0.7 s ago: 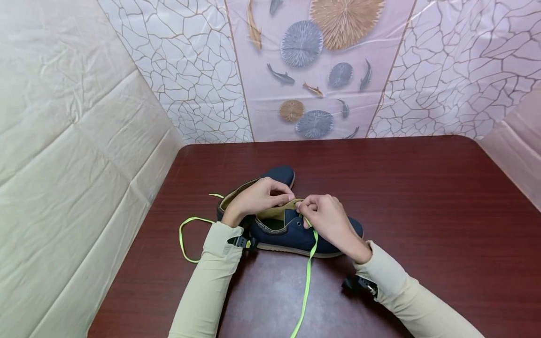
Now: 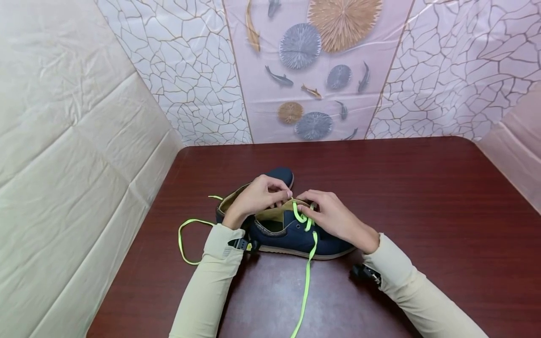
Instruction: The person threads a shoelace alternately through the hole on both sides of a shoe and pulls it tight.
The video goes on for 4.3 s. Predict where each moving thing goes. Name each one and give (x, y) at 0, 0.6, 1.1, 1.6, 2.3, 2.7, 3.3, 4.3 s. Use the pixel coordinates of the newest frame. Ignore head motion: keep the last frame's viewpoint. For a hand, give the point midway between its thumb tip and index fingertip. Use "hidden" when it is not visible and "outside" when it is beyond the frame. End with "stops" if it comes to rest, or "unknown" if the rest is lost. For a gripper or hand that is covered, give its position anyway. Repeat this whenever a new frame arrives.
neon green shoelace: (307, 222) (306, 221) (306, 221) (307, 222) (308, 221) (309, 223) (309, 229) (316, 208)
left hand: (295, 196) (280, 173) (269, 163) (267, 163) (280, 176) (286, 184) (290, 185) (315, 214)
right hand: (300, 204) (300, 207) (301, 207) (303, 210) (310, 204) (318, 241) (316, 234) (322, 190)

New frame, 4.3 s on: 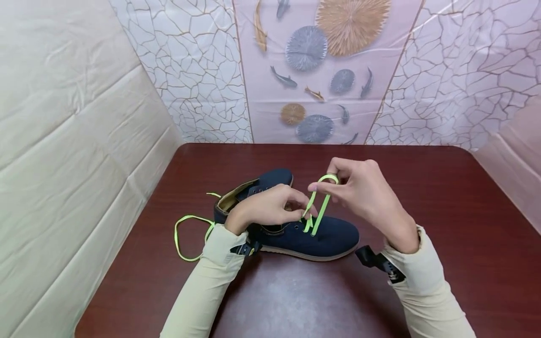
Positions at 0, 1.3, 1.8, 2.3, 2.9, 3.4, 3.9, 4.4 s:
neon green shoelace: (317, 208) (311, 211) (310, 211) (312, 209) (314, 221) stops
left hand: (315, 215) (322, 190) (320, 188) (321, 184) (312, 196) (305, 208) (306, 210) (311, 218)
right hand: (325, 190) (318, 190) (318, 189) (315, 190) (310, 201) (310, 203) (309, 207) (309, 208)

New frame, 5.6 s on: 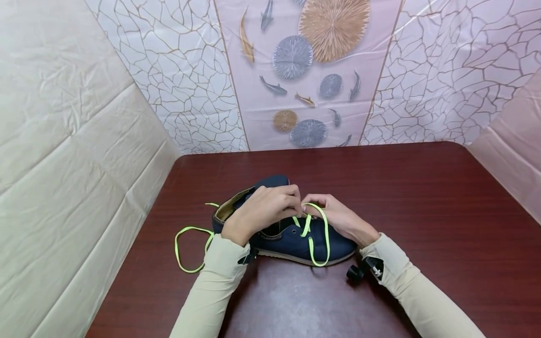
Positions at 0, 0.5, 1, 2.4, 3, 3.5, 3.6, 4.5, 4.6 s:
neon green shoelace: (309, 225) (308, 223) (305, 219) (297, 216) (302, 216) (295, 213) (294, 211) (298, 216) (298, 217)
left hand: (306, 215) (302, 200) (295, 181) (280, 167) (299, 195) (300, 217) (301, 220) (294, 229) (294, 232)
right hand: (304, 208) (305, 204) (306, 202) (308, 194) (302, 176) (300, 216) stops

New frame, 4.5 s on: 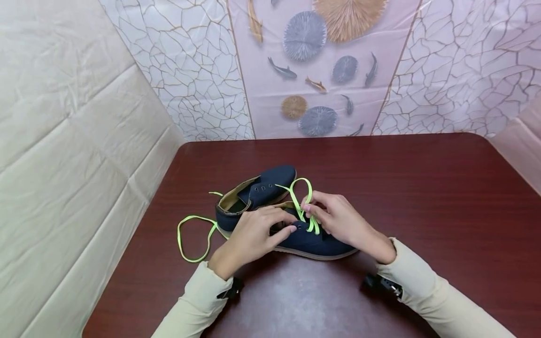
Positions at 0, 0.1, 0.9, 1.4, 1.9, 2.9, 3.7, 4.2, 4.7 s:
left hand: (301, 224) (301, 226) (301, 229) (305, 229) (307, 226) (304, 225) (293, 221) (296, 223) (289, 205)
right hand: (308, 210) (307, 212) (306, 224) (305, 223) (307, 218) (310, 215) (317, 218) (313, 214) (312, 211)

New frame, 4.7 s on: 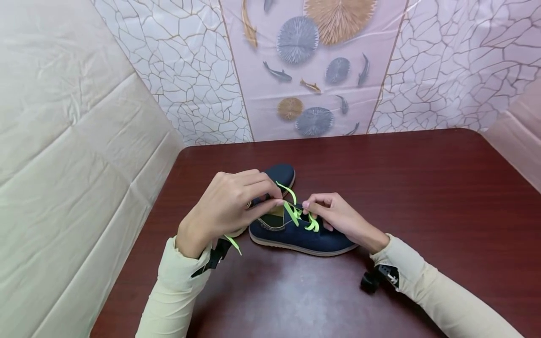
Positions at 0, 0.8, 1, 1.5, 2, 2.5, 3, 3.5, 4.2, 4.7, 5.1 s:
navy blue shoe: (303, 235) (303, 235) (303, 235) (298, 232) (297, 232) (300, 234) (297, 233) (298, 233) (308, 227) (322, 217) (338, 207)
navy blue shoe: (272, 179) (272, 179) (272, 179) (272, 179) (272, 179) (272, 179) (250, 198) (251, 197) (251, 193) stops
neon green shoelace: (300, 215) (303, 213) (302, 212) (298, 211) (297, 216) (300, 218) (300, 218) (301, 218) (312, 213) (328, 201) (344, 190)
left hand: (285, 202) (275, 181) (272, 177) (267, 174) (268, 216) (267, 203) (253, 206) (257, 203) (258, 192) (262, 190) (265, 191)
right hand: (309, 208) (315, 197) (315, 194) (304, 216) (314, 228) (319, 233) (319, 233) (323, 232) (331, 221) (345, 208) (360, 199)

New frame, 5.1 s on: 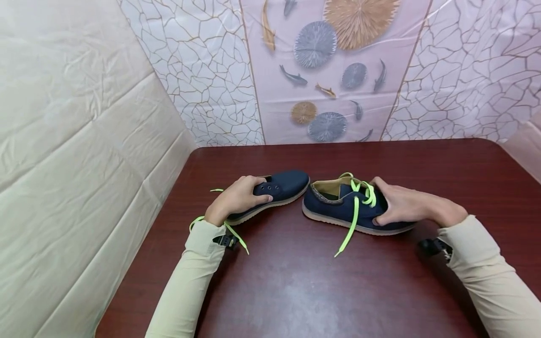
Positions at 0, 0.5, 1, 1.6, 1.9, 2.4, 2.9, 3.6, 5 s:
navy blue shoe: (358, 209) (376, 196) (377, 196) (365, 197) stops
navy blue shoe: (265, 193) (266, 195) (272, 201) (288, 213) (294, 217) stops
neon green shoelace: (358, 195) (375, 182) stops
neon green shoelace: (197, 221) (197, 221) (197, 221) (197, 221) (197, 221) (197, 221) (197, 221) (240, 228) (247, 236)
left hand: (277, 193) (273, 195) (276, 197) (291, 209) (301, 218) stops
right hand: (374, 205) (391, 194) (394, 190) (356, 192) (328, 213) (285, 249) (266, 245) (263, 250) (278, 250)

